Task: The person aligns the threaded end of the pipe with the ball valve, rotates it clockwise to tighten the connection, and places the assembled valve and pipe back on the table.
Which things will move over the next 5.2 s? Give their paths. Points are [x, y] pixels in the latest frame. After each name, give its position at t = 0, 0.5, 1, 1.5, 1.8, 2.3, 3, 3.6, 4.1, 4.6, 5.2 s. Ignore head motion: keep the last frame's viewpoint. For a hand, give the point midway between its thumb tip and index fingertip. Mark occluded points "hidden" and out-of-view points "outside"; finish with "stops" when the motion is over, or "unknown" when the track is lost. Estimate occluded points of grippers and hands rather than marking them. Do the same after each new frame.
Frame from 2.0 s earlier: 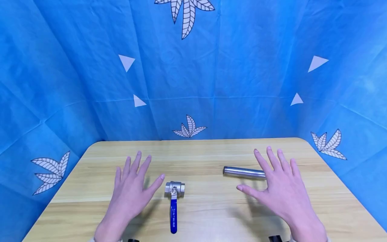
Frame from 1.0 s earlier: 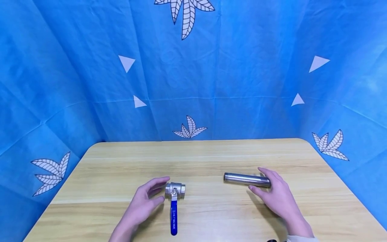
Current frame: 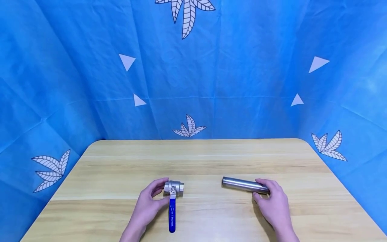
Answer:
threaded steel pipe: [246, 185] [244, 184] [243, 183] [243, 184] [243, 183] [239, 182] [237, 183] [226, 185] [219, 185] [214, 185] [214, 186]
right hand: [254, 188] [252, 188] [251, 189] [251, 189] [250, 190] [248, 188] [247, 187] [239, 185] [233, 183] [228, 185] [228, 185]

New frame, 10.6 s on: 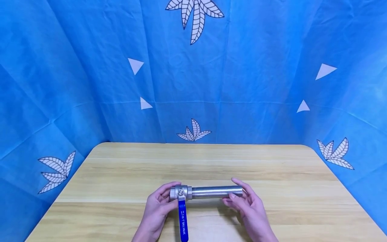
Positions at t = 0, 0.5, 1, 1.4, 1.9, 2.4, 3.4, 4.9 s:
right hand: [229, 189] [227, 193] [226, 195] [229, 199] [226, 195] [226, 195] [227, 198] [223, 203]

